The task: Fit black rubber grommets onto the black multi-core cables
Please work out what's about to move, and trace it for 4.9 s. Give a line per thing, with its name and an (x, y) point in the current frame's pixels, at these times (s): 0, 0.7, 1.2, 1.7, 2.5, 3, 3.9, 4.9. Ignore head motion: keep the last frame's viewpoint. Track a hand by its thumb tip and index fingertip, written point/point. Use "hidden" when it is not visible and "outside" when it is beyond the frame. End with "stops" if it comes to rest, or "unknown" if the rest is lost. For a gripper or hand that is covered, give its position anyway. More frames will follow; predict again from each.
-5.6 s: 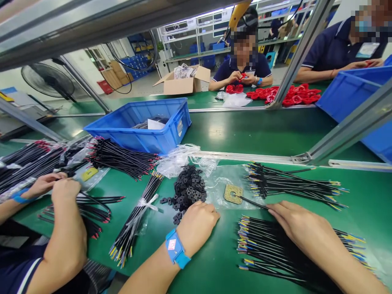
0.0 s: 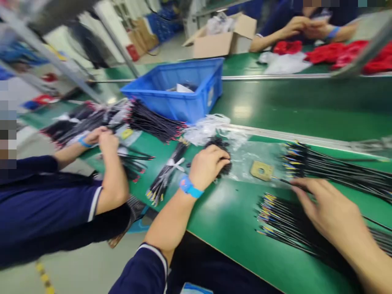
black multi-core cable: (325, 198) (327, 204) (325, 205) (335, 206) (330, 217) (337, 211) (340, 222) (342, 242)
black rubber grommet: hidden hidden hidden (263, 175) (265, 181) (269, 188) (273, 193) (281, 211)
left hand: (231, 162)/(231, 161) (249, 193)/(255, 195) (246, 193)/(249, 192) (269, 178)/(262, 174) (273, 184)/(264, 179) (278, 193)/(269, 185) (283, 200)/(272, 191) (288, 218)/(283, 208)
right hand: (297, 190)/(295, 187) (292, 189)/(286, 183) (298, 191)/(285, 182) (309, 198)/(310, 181) (322, 217)/(303, 197) (326, 216)/(315, 194) (322, 234)/(311, 208) (299, 218)/(287, 213)

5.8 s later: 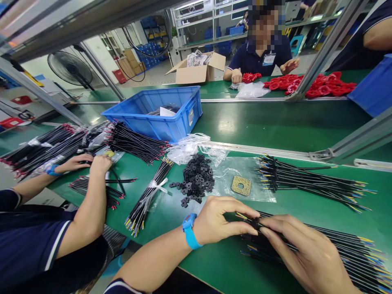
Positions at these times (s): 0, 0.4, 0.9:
black multi-core cable: (294, 243) (293, 244) (352, 200)
black rubber grommet: (257, 224) (257, 223) (297, 187)
left hand: (262, 238)/(259, 214) (265, 236)/(257, 217) (240, 202)/(241, 191)
right hand: (269, 229)/(262, 227) (272, 226)/(263, 221) (310, 192)/(303, 187)

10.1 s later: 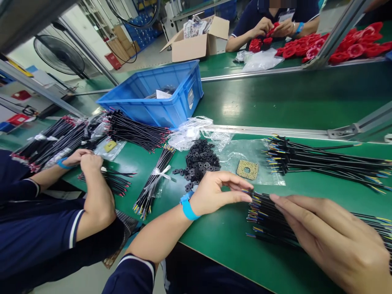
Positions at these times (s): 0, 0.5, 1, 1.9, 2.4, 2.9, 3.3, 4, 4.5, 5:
black multi-core cable: (309, 212) (309, 220) (301, 230) (357, 170) (337, 170) hidden hidden hidden hidden hidden
black rubber grommet: (251, 194) (258, 203) (260, 211) (317, 165) (294, 166) hidden hidden hidden hidden hidden
black multi-core cable: hidden hidden hidden hidden hidden (311, 255) (310, 256) (299, 199) (296, 199) (296, 204)
black rubber grommet: hidden hidden hidden hidden hidden (228, 196) (228, 195) (229, 180) (241, 174) (241, 178)
left hand: (255, 200)/(249, 187) (264, 213)/(259, 200) (262, 219)/(263, 208) (212, 185)/(211, 177) (215, 183)/(215, 185) (223, 197)/(225, 196) (226, 197)/(227, 196) (230, 183)/(230, 180) (243, 178)/(239, 172) (246, 181)/(240, 175)
right hand: (289, 207)/(274, 194) (275, 209)/(271, 204) (269, 213)/(262, 211) (329, 171)/(320, 163) (302, 174)/(297, 165) (283, 226)/(286, 220) (279, 237)/(279, 246) (271, 184)/(267, 181) (283, 192)/(273, 180) (283, 196)/(273, 182)

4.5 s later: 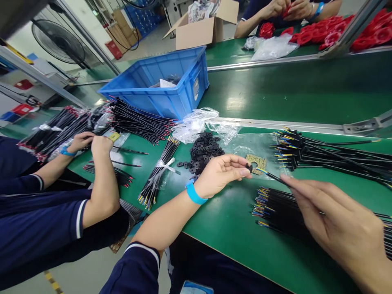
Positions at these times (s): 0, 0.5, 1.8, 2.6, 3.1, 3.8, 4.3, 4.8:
black multi-core cable: (309, 195) (310, 200) (322, 223) (311, 224) (389, 170) hidden hidden hidden
black rubber grommet: (249, 168) (250, 172) (270, 200) (273, 206) (325, 159) hidden hidden hidden
left hand: (252, 172)/(247, 166) (256, 175)/(248, 170) (277, 209)/(270, 199) (277, 215)/(274, 204) (246, 175)/(242, 157) (219, 153)/(217, 150) (220, 168)/(220, 162) (223, 168)/(225, 166)
right hand: (294, 188)/(285, 175) (294, 191)/(287, 177) (281, 204)/(273, 202) (284, 210)/(275, 207) (329, 165)/(327, 160) (299, 201)/(293, 190) (289, 193)/(286, 192) (292, 195)/(288, 193)

